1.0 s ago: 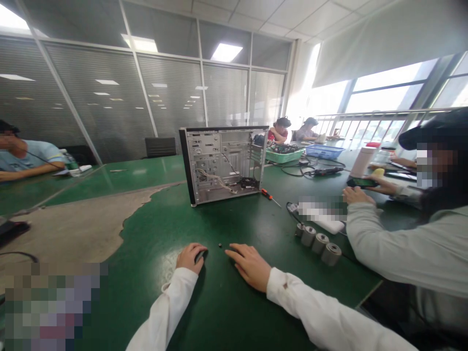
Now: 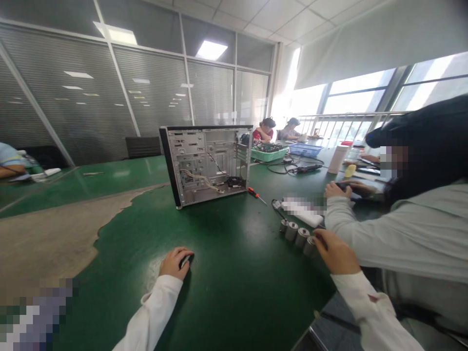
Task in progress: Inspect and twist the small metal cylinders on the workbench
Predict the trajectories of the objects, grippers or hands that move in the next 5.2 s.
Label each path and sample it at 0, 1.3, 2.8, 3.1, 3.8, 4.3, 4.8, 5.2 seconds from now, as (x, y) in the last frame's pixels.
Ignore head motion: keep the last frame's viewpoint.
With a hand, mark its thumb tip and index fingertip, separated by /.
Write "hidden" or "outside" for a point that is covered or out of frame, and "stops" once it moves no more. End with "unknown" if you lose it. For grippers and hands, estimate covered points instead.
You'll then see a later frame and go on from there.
silver metal cylinder: (301, 238) (234, 251) (204, 240) (208, 235) (202, 241) (211, 232) (222, 246) (209, 237)
right hand: (315, 238)/(314, 234) (232, 254)/(230, 238) (206, 232)/(204, 237) (209, 231)/(206, 235) (204, 248)/(202, 237) (213, 227)/(206, 231) (217, 237)/(207, 243) (210, 231)/(199, 235)

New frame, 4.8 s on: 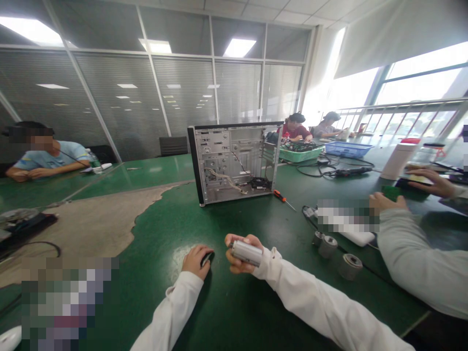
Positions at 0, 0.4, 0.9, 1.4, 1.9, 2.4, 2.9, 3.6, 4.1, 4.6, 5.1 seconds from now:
silver metal cylinder: (246, 253) (232, 239) (228, 235) (221, 240) (210, 256) (217, 253) (210, 254) stops
left hand: (208, 261)/(213, 252) (207, 262)/(213, 252) (207, 262)/(213, 253) (213, 260)/(211, 244) (217, 260)/(212, 242) (210, 253)/(206, 244) (202, 247)/(204, 241) (210, 261)/(204, 238) (202, 265)/(206, 241) (200, 260)/(203, 242) (200, 259)/(204, 243)
right hand: (240, 240)/(229, 245) (232, 233)/(221, 235) (231, 233)/(226, 234) (226, 239)/(230, 230) (223, 260)/(212, 255) (224, 248)/(226, 229) (235, 228)/(236, 226) (220, 241)/(219, 237) (212, 246)/(210, 244) (228, 244)/(226, 242) (241, 227)/(238, 227)

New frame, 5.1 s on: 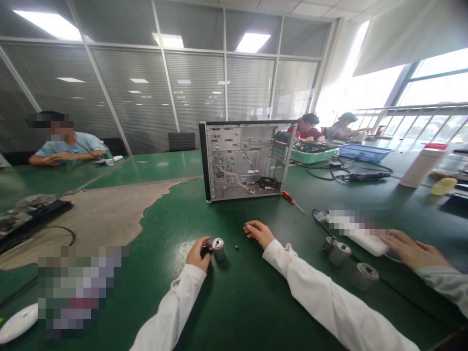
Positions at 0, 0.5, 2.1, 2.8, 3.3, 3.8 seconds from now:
silver metal cylinder: (218, 249) (218, 249) (380, 291) stops
right hand: (248, 226)/(245, 226) (246, 229)/(245, 227) (374, 289)/(391, 271) (262, 274)/(252, 277) (384, 283)/(380, 276) (388, 282)/(386, 273)

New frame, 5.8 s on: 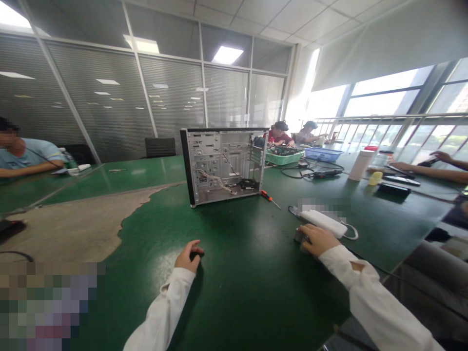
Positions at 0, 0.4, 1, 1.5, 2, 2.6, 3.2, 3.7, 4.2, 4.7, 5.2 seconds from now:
silver metal cylinder: hidden hidden hidden hidden (218, 253) (211, 244) (204, 242) (194, 241) (190, 249) (206, 249) (212, 249)
short metal cylinder: (299, 235) (300, 235) (285, 224) stops
left hand: (196, 256)/(199, 242) (196, 256)/(199, 242) (196, 256)/(199, 242) (195, 256)/(199, 242) (195, 258)/(198, 243) (212, 255)/(209, 237) (201, 242)/(194, 234) (189, 239)/(190, 236) (189, 241)/(196, 235) (208, 248)/(209, 237) (215, 255)/(211, 237)
right hand: (306, 240)/(298, 233) (299, 233)/(299, 226) (284, 223)/(284, 217) (304, 245)/(297, 233) (217, 255)/(209, 240) (224, 244)/(220, 227) (223, 242)/(220, 230) (223, 243)/(219, 234) (223, 245)/(218, 236) (215, 252)/(214, 241) (216, 251)/(216, 242)

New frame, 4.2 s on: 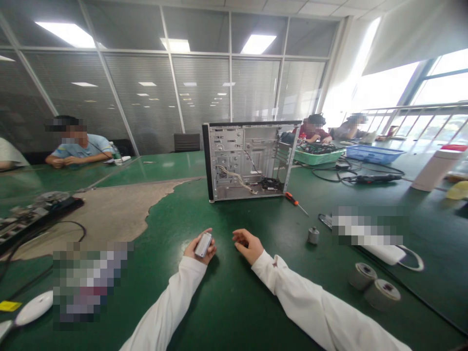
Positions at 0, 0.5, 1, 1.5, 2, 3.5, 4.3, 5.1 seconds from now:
silver metal cylinder: (203, 245) (220, 248) (226, 249) (224, 243) (219, 244) (224, 247) (320, 241) (322, 244)
small dark nut: hidden hidden hidden hidden hidden hidden (238, 242) (280, 235)
left hand: (204, 236)/(211, 231) (222, 246)/(224, 235) (229, 255)/(226, 236) (225, 250)/(219, 232) (221, 254)/(218, 231) (210, 252)/(215, 236) (216, 249)/(220, 238) (216, 248)/(219, 237)
right hand: (238, 245)/(233, 235) (229, 252)/(228, 240) (229, 251)/(231, 242) (229, 247)/(228, 231) (223, 240)/(219, 238) (229, 258)/(222, 237) (317, 240)/(319, 226) (285, 241)/(279, 238)

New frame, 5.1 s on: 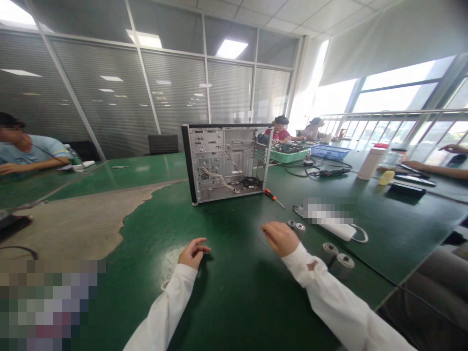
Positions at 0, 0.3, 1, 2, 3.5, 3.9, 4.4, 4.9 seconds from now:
silver metal cylinder: (328, 254) hidden hidden (281, 250) (204, 243) (197, 240) (191, 242) (192, 242)
small dark nut: (263, 229) (297, 224) (299, 224) hidden hidden hidden hidden hidden
left hand: (202, 251)/(205, 240) (202, 252)/(205, 240) (203, 251)/(205, 240) (202, 252)/(205, 240) (207, 247)/(200, 238) (192, 240)/(187, 238) (187, 239)/(197, 239) (189, 243)/(200, 236)
right hand: (267, 234)/(262, 232) (300, 223)/(300, 222) (302, 225)/(300, 225) (283, 251)/(275, 241) (221, 239)/(217, 229) (219, 239)/(217, 231) stops

